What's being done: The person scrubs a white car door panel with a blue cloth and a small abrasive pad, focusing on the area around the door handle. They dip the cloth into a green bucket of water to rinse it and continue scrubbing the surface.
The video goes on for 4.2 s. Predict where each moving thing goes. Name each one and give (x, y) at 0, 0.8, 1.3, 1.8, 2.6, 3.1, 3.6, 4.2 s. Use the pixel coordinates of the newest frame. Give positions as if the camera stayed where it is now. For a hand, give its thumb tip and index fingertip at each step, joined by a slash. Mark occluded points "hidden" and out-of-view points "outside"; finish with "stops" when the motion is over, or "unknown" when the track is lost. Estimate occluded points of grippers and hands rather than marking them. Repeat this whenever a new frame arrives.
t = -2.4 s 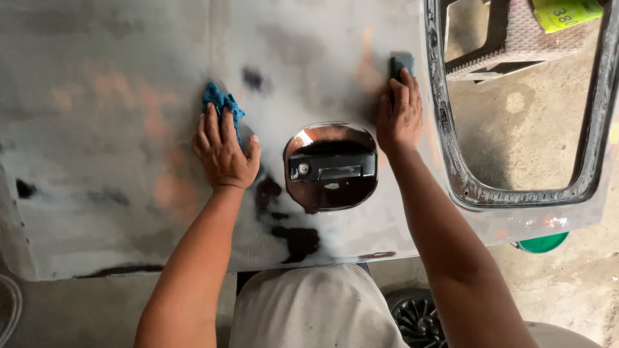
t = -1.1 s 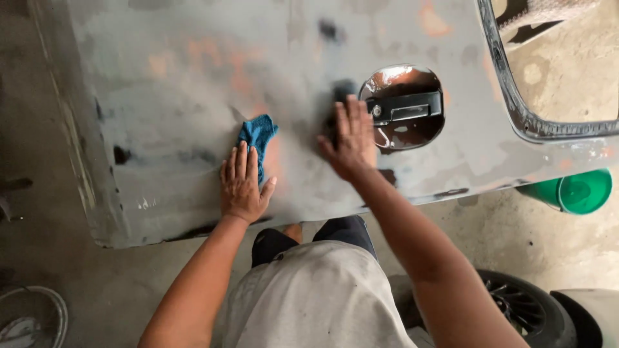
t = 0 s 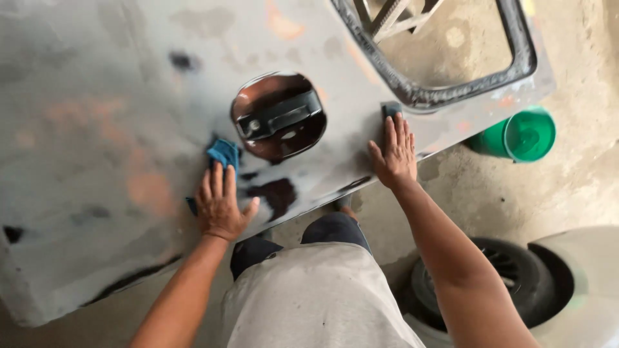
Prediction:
blue cloth: (221, 159) (306, 200) (259, 195) (291, 123) (399, 42) (291, 29) (392, 87) (254, 83)
small dark abrasive pad: (392, 113) (434, 191) (429, 176) (422, 165) (423, 118) (423, 90) (416, 96) (331, 86)
left hand: (256, 198)/(229, 166) (324, 235)/(305, 207) (292, 222)/(261, 199) (321, 154)/(293, 127) (424, 74)/(402, 44) (310, 42)/(284, 20) (402, 118)/(391, 87) (282, 101)/(255, 85)
right hand: (367, 145)/(387, 118) (414, 220)/(434, 192) (410, 205)/(432, 177) (405, 201)/(423, 171) (399, 116)/(420, 92) (402, 120)/(423, 93) (396, 126)/(416, 99) (324, 122)/(331, 90)

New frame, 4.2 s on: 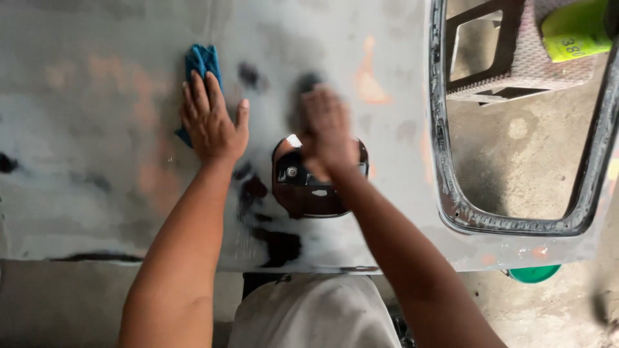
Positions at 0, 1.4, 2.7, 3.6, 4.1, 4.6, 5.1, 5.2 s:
blue cloth: (201, 72) (182, 63) (178, 69) (187, 77) (190, 73) (181, 73) (185, 71) (180, 69)
small dark abrasive pad: (309, 87) outside hidden (346, 37) (316, 53) (237, 81) (256, 86) (326, 72)
left hand: (242, 101)/(203, 75) (224, 104)/(189, 72) (222, 110)/(184, 74) (229, 106)/(191, 76) (232, 104)/(193, 76) (220, 100)/(183, 75) (224, 96)/(186, 68) (223, 98)/(181, 69)
right hand: (296, 134)/(310, 92) (356, 31)/outside (320, 5)/outside (335, 85)/(350, 46) (308, 105)/(317, 63) (251, 143)/(242, 94) (267, 139)/(271, 86) (310, 128)/(327, 81)

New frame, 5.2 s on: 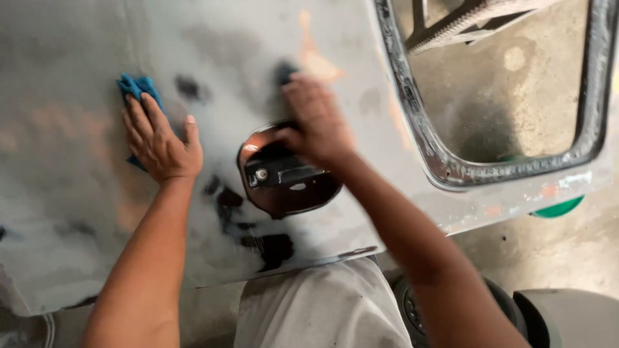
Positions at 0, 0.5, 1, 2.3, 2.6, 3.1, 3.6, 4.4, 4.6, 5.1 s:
blue cloth: (140, 95) (335, 79) (330, 264) (256, 295) (230, 285) (156, 274) (161, 273) (208, 248) (194, 286) (151, 302)
small dark abrasive pad: (287, 76) (405, 143) (354, 225) (432, 213) (272, 280) (369, 218) (383, 228) (330, 270) (332, 266) (258, 278)
left hand: (190, 117)/(142, 94) (355, 125)/(341, 76) (352, 287)/(328, 258) (284, 313)/(251, 291) (251, 299)/(222, 275) (203, 280)/(161, 262) (214, 272)/(171, 254) (252, 251)/(213, 226) (261, 274)/(226, 250) (248, 276)/(253, 267)
right hand: (281, 135)/(290, 85) (391, 182)/(409, 147) (368, 267)/(356, 227) (403, 241)/(430, 212) (286, 313)/(282, 270) (341, 244)/(373, 218) (360, 255)/(387, 225) (346, 293)/(333, 274) (339, 278)/(330, 256) (269, 289)/(260, 267)

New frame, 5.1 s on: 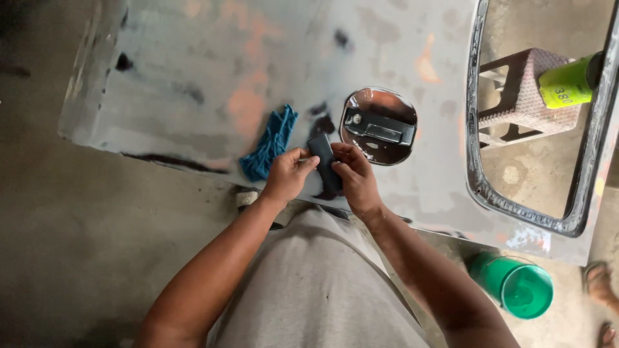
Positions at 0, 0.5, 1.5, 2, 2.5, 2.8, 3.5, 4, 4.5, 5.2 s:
blue cloth: (270, 143) (270, 143) (240, 113) (361, 126) (371, 130) (370, 131) (373, 131) (367, 130) (364, 131) (268, 128)
small dark abrasive pad: (325, 161) (259, 162) (187, 125) (288, 157) (326, 152) (266, 93) (285, 133) (245, 136) (226, 151) (199, 139)
left hand: (317, 159)/(317, 160) (255, 155)/(262, 157) (183, 132)/(183, 120) (300, 188)/(302, 164) (330, 192)/(334, 157) (308, 131)/(294, 99) (299, 173)/(299, 142) (267, 172)/(258, 139) (243, 188)/(242, 157) (227, 177)/(215, 143)
right hand: (336, 165)/(333, 147) (267, 162)/(273, 150) (234, 157)/(241, 140) (350, 153)/(358, 134) (353, 155)/(362, 136) (350, 158)/(362, 138) (350, 157)/(363, 138) (348, 155)/(364, 135) (351, 151)/(369, 137) (274, 162)/(280, 137)

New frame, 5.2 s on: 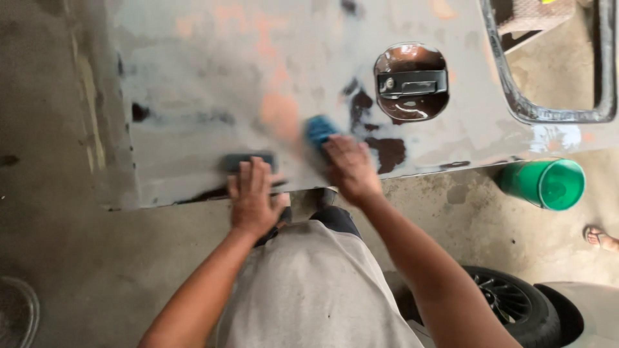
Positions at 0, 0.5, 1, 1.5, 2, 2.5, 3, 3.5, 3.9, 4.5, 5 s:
blue cloth: (322, 135) (454, 118) (437, 126) (434, 127) (429, 127) (425, 126) (407, 104) (400, 103) (404, 100) stops
small dark abrasive pad: (248, 162) (361, 151) (397, 144) (375, 134) (366, 145) (352, 149) (345, 133) (320, 111) (328, 103) (331, 72) (349, 75)
left hand: (285, 195)/(265, 163) (385, 199)/(379, 164) (418, 187)/(416, 156) (407, 162)/(389, 132) (392, 176)/(386, 147) (384, 172)/(366, 142) (368, 165)/(361, 131) (343, 140)/(323, 107) (358, 138)/(338, 108) (372, 97)/(347, 67) (380, 107)/(359, 76)
right hand: (329, 169)/(329, 141) (436, 145)/(455, 121) (430, 147)/(435, 124) (428, 147)/(431, 126) (426, 146)/(428, 125) (419, 146)/(421, 126) (392, 115)/(401, 102) (390, 119)/(398, 105) (395, 117)/(401, 103) stops

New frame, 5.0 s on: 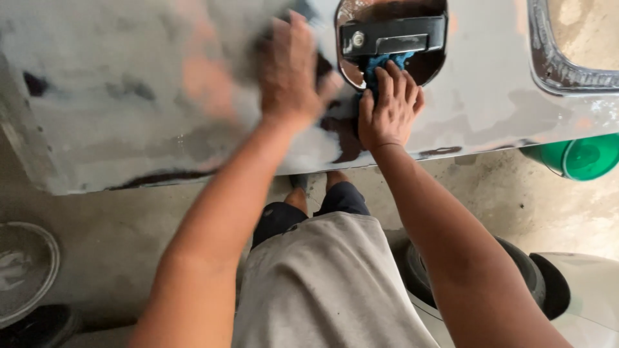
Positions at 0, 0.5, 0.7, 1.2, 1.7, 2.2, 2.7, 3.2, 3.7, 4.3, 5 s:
blue cloth: (383, 66) (381, 65) (377, 66) (374, 62) (374, 59) (379, 60) (375, 54) (375, 48) (381, 40) (370, 51) (370, 46)
small dark abrasive pad: (285, 24) (300, 42) (276, 107) (270, 99) (260, 97) (267, 136) (237, 141) (237, 138) (235, 136) (268, 111) (291, 139)
left hand: (337, 75)/(303, 24) (348, 96)/(324, 41) (311, 163)/(299, 111) (316, 140)/(287, 91) (311, 140)/(283, 93) (305, 184)/(281, 135) (274, 184)/(249, 146) (289, 178)/(263, 142) (283, 179)/(255, 142) (313, 151)/(285, 110) (318, 187)/(308, 145)
right hand: (366, 94)/(378, 70) (364, 92)/(376, 67) (362, 92)/(374, 67) (360, 91)/(372, 65) (361, 89)/(374, 60) (366, 87)/(378, 61) (364, 81)/(376, 57) (365, 79)/(377, 54) (363, 71)/(375, 45) (361, 75)/(372, 52) (358, 73)/(368, 49)

